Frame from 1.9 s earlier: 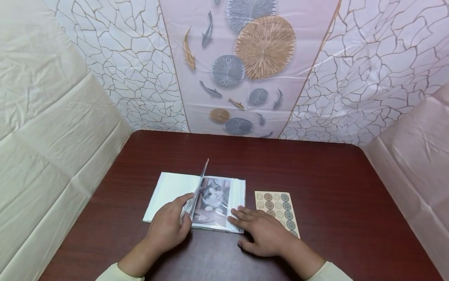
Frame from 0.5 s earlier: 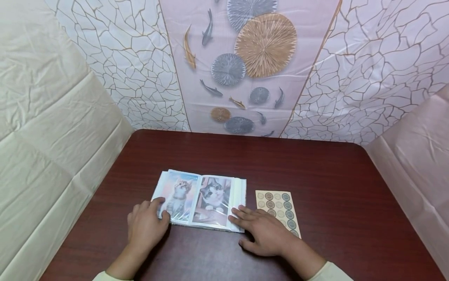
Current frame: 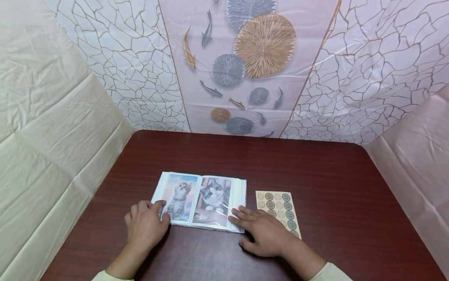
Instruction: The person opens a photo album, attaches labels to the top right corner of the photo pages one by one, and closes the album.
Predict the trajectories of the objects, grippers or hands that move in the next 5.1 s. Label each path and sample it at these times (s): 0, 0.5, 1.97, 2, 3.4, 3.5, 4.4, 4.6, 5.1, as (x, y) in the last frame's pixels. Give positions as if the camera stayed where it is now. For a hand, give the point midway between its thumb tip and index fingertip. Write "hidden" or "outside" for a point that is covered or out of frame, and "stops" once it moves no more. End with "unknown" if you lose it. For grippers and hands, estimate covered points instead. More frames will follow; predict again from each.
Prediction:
left hand: (171, 207) (178, 208) (231, 224) (232, 225) (256, 229) (257, 227) (268, 226) stops
right hand: (238, 227) (238, 228) (267, 227) (268, 228) (276, 230) (276, 229) (273, 229) (272, 226) (270, 223)

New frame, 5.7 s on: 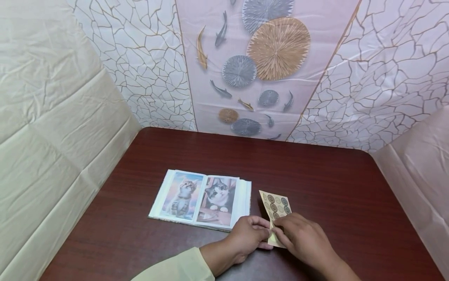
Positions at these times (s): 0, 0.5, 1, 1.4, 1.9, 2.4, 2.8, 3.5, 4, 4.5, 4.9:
round tan sticker: (273, 227) (277, 223) (278, 219) (277, 220) (279, 222) (279, 223) (283, 221) (272, 207) (247, 192) (228, 184) (217, 180)
left hand: (275, 229) (275, 227) (274, 224) (272, 224) (272, 233) (245, 227) (216, 218) unknown
right hand: (277, 224) (282, 220) (285, 220) (284, 222) (286, 222) (287, 222) (289, 221) (279, 209) (255, 193) (234, 185) (223, 180)

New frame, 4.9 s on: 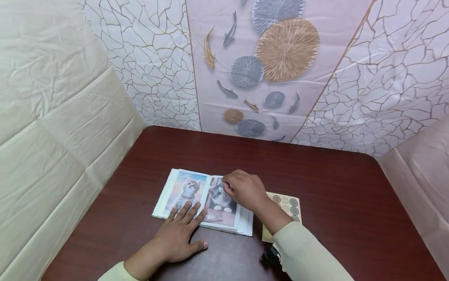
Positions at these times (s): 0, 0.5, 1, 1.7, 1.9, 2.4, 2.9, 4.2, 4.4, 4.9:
round tan sticker: (222, 180) (214, 179) (208, 177) (203, 177) stops
right hand: (228, 181) (220, 178) (215, 176) (213, 176) (212, 176) (212, 177) (210, 178) (209, 186) (215, 183) (226, 188)

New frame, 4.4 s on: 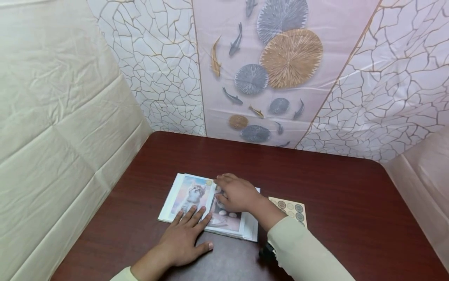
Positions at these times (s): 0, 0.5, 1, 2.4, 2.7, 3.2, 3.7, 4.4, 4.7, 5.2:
sheet of round stickers: (291, 212) (291, 212) (291, 212) (291, 212) (291, 212) (291, 212) (291, 212) (289, 218) (288, 219) (288, 224)
right hand: (220, 187) (231, 192) (247, 200) (278, 218) (281, 221) (282, 233) (283, 236) (285, 234) (287, 236) (285, 241)

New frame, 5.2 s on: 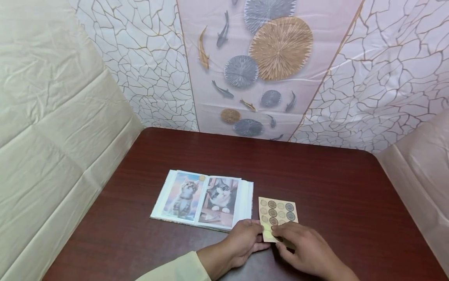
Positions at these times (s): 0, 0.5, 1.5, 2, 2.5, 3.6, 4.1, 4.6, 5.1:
sheet of round stickers: (279, 219) (281, 221) (282, 222) (283, 224) stops
round tan sticker: (265, 219) (265, 219) (275, 221) (279, 216) (296, 213) (330, 213) (328, 212) (325, 211) (323, 211)
left hand: (270, 224) (270, 227) (279, 229) (278, 229) (274, 226) (276, 223) (278, 224) (269, 222) (254, 223)
right hand: (277, 236) (277, 240) (281, 220) (286, 218) (303, 213) (337, 214) (335, 214) (332, 213) (331, 214)

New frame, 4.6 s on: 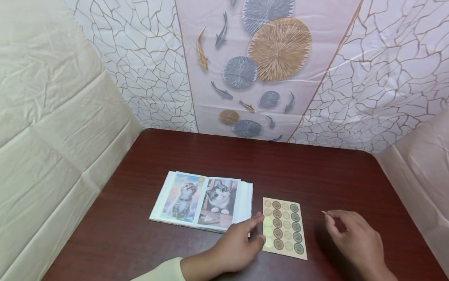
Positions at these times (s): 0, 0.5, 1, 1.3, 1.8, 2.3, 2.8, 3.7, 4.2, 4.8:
round tan sticker: (324, 212) (323, 213) (321, 211) (321, 211) (319, 211) (306, 205) (292, 197) (269, 189) (262, 186) (250, 185)
left hand: (269, 224) (253, 224) (235, 229) (233, 233) (234, 236) unknown
right hand: (332, 214) (330, 215) (330, 213) (329, 213) (326, 213) (314, 207) (299, 198) (276, 191) (269, 188) (257, 186)

